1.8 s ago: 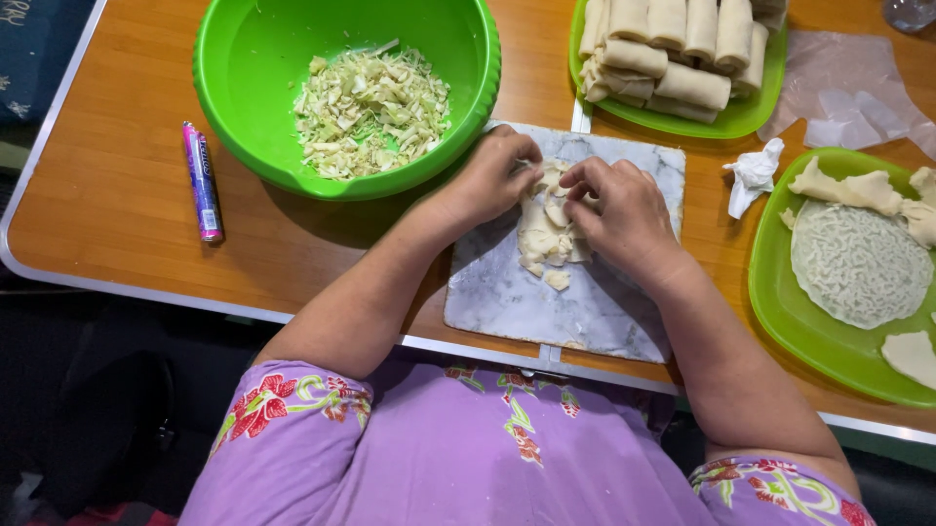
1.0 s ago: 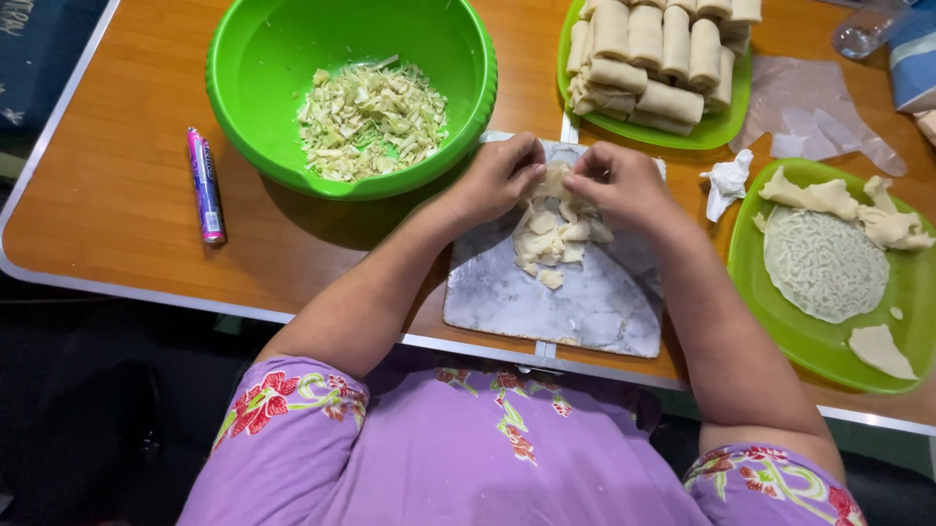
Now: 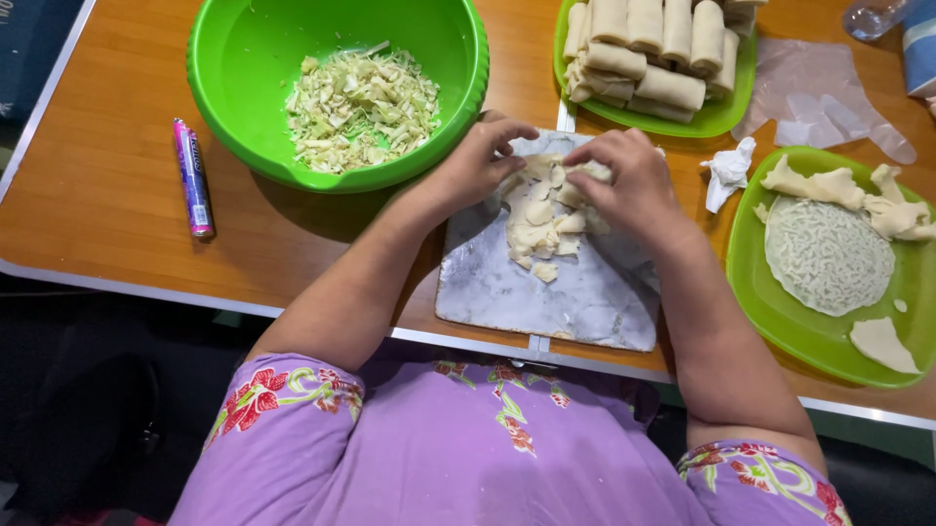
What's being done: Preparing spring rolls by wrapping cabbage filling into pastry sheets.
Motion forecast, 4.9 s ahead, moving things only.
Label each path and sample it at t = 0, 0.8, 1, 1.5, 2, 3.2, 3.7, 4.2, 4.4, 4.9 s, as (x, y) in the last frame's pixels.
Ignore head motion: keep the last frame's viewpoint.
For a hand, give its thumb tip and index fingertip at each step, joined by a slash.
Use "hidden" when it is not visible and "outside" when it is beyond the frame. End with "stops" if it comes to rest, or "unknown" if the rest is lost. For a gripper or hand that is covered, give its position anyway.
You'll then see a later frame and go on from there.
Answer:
torn pastry sheet: (547, 216) (539, 222) (540, 221) (537, 225) (538, 224) (564, 214) (566, 200) (563, 223) (566, 224) (571, 233)
left hand: (526, 165)/(536, 137) (534, 178)/(547, 152) (527, 188)/(542, 169) (535, 195)/(549, 176) (535, 190)/(543, 172) (555, 193)/(562, 180) (568, 236)/(566, 223) (568, 230)/(566, 205) (575, 215)/(579, 189) (586, 227)/(583, 207)
right hand: (569, 178)/(572, 163) (547, 206)/(557, 197) (555, 193)/(557, 181) (542, 211)/(548, 193) (550, 201)/(551, 189) (609, 185)/(601, 171) (586, 226)/(594, 204) (585, 222)/(587, 202) (590, 216)/(594, 193) (591, 219)/(594, 204)

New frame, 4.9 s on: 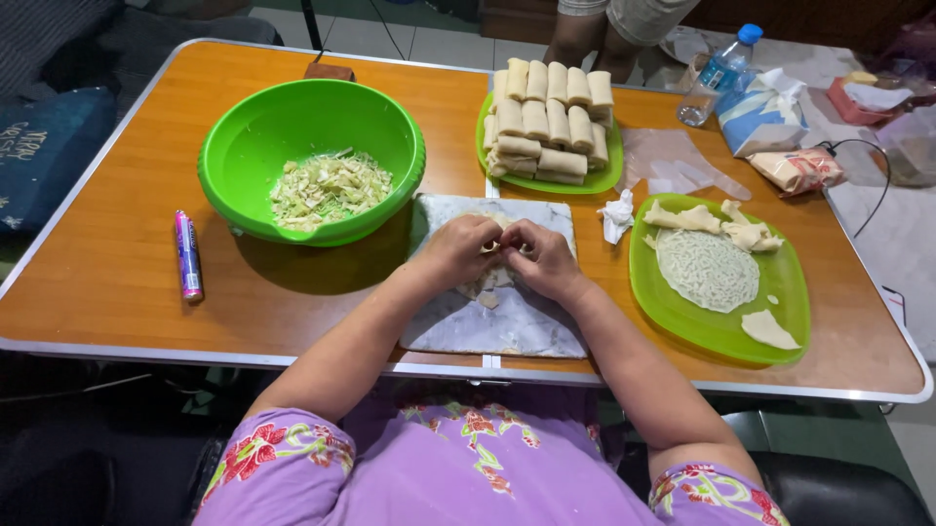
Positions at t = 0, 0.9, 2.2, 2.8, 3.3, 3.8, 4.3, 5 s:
left hand: (502, 256)/(495, 240) (507, 254)/(503, 239) (491, 261)/(501, 240) (493, 252)/(500, 223) (487, 255)/(489, 219) (490, 256)/(494, 225) (490, 252)/(494, 226) (473, 266)/(475, 246)

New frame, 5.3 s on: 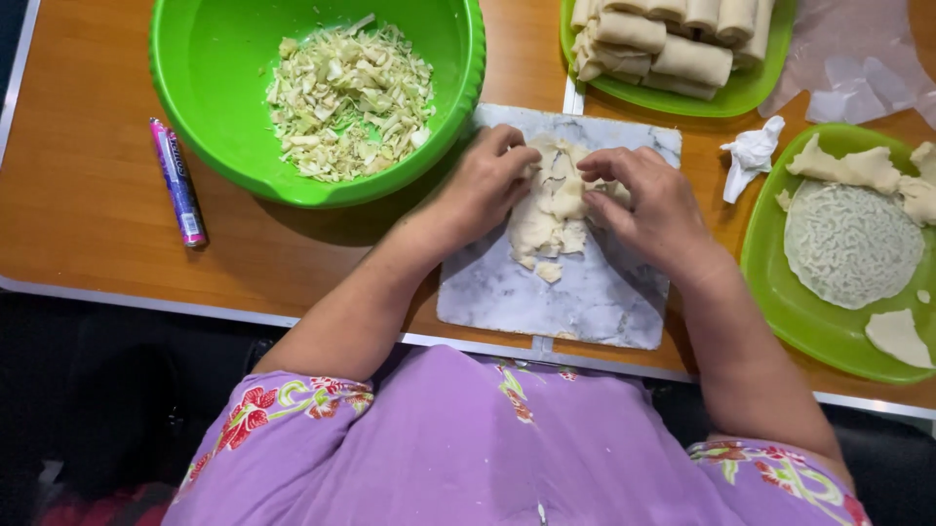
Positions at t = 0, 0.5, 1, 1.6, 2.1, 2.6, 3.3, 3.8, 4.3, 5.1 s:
torn pastry sheet: (553, 205) (556, 207) (556, 207) (551, 216) (551, 217) (550, 221) (556, 222) (552, 222) (549, 231) (558, 231)
left hand: (532, 181)/(537, 160) (520, 166)/(524, 139) (572, 167)/(577, 150) (577, 177)/(574, 168) (583, 174)/(578, 168) (587, 173)/(584, 163) (579, 168)/(575, 161) (581, 159)/(584, 140) (575, 190)/(584, 182) (595, 200)/(606, 194)
right hand: (586, 197)/(587, 165) (607, 172)/(613, 152) (618, 158)/(626, 134) (614, 188)/(616, 159) (616, 193)/(613, 169) (613, 197)/(612, 172) (631, 188)/(637, 163) (604, 201)/(610, 187) (602, 195)/(608, 184) (647, 179)/(657, 163)

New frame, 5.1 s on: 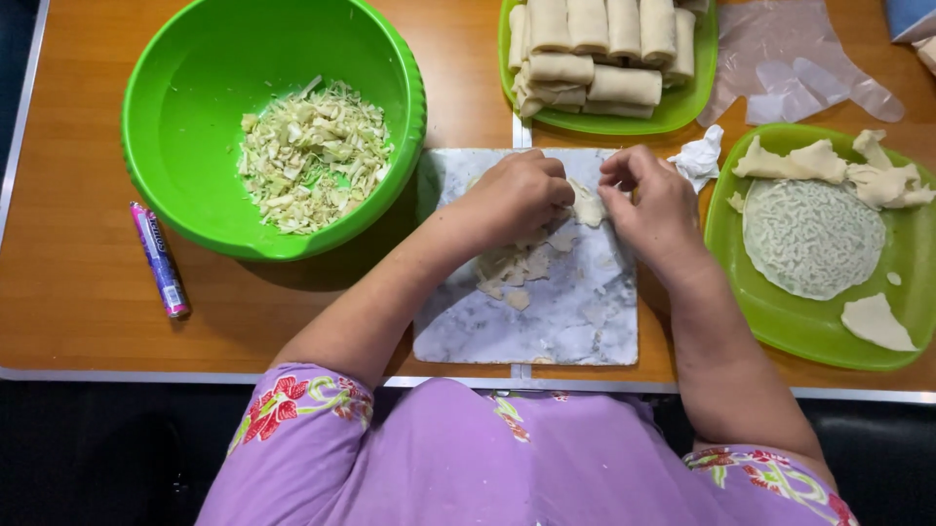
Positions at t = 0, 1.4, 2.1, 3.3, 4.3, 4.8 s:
torn pastry sheet: (526, 245) (532, 247) (533, 247) (529, 250) (514, 228) (505, 234)
left hand: (556, 212)/(565, 206) (556, 224)/(560, 213) (544, 232)/(555, 207) (542, 234)/(557, 214) (467, 201)/(479, 177) (478, 196)/(465, 183)
right hand: (603, 187)/(610, 170) (586, 205)/(602, 179) (584, 194)/(593, 181) (578, 208)/(585, 191) (571, 198)/(568, 191) (522, 188)/(520, 167)

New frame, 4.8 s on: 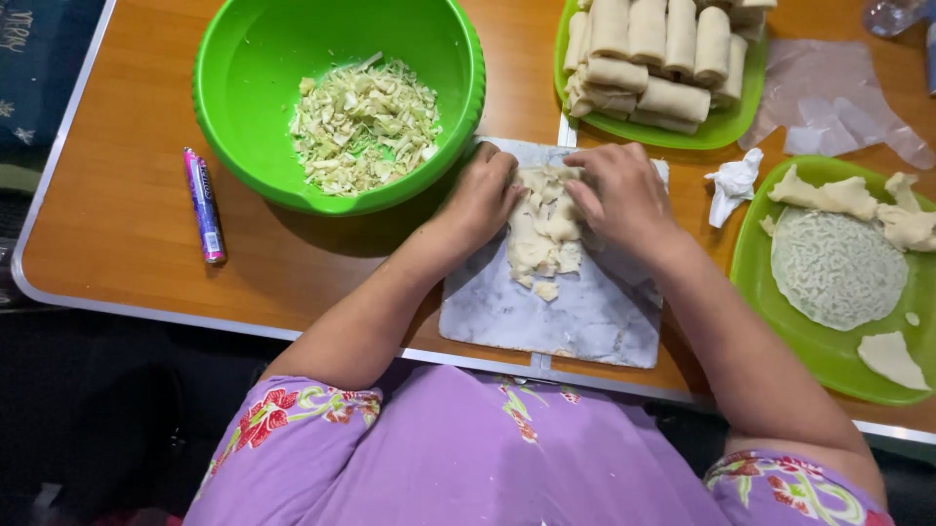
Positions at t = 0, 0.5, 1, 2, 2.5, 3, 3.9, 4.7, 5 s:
left hand: (522, 187)/(511, 173) (517, 189)/(516, 167) (518, 189)/(509, 185) (523, 189)/(521, 161) (521, 187)/(522, 160) (519, 188)/(524, 170) (518, 197)/(524, 189) (518, 191)/(522, 175) (521, 189)/(519, 171)
right hand: (571, 183)/(571, 162) (545, 174)/(553, 162) (546, 177)/(547, 162) (535, 187)/(538, 167) (531, 195)/(532, 168) (537, 189)/(533, 168) (531, 197)/(530, 183) (545, 175)/(543, 163) (557, 164)/(557, 152)

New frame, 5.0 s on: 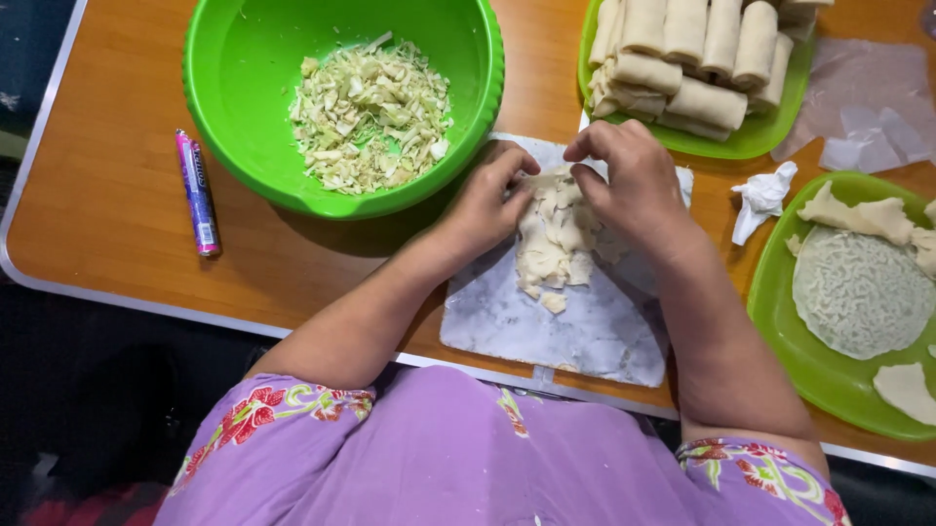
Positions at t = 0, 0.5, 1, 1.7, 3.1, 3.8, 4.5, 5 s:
left hand: (534, 191)/(533, 172) (539, 215)/(551, 204) (538, 215)/(547, 207) (534, 217)/(544, 208) (548, 242)/(539, 229) (561, 249)/(563, 231) (557, 225)/(558, 210) (555, 218)/(558, 203)
right hand: (576, 171)/(577, 159) (563, 237)/(568, 224) (553, 237)/(560, 222) (564, 232)/(564, 211) (590, 224)/(589, 210) (584, 233)/(590, 214) (597, 215)/(596, 200) (592, 226)/(583, 202)

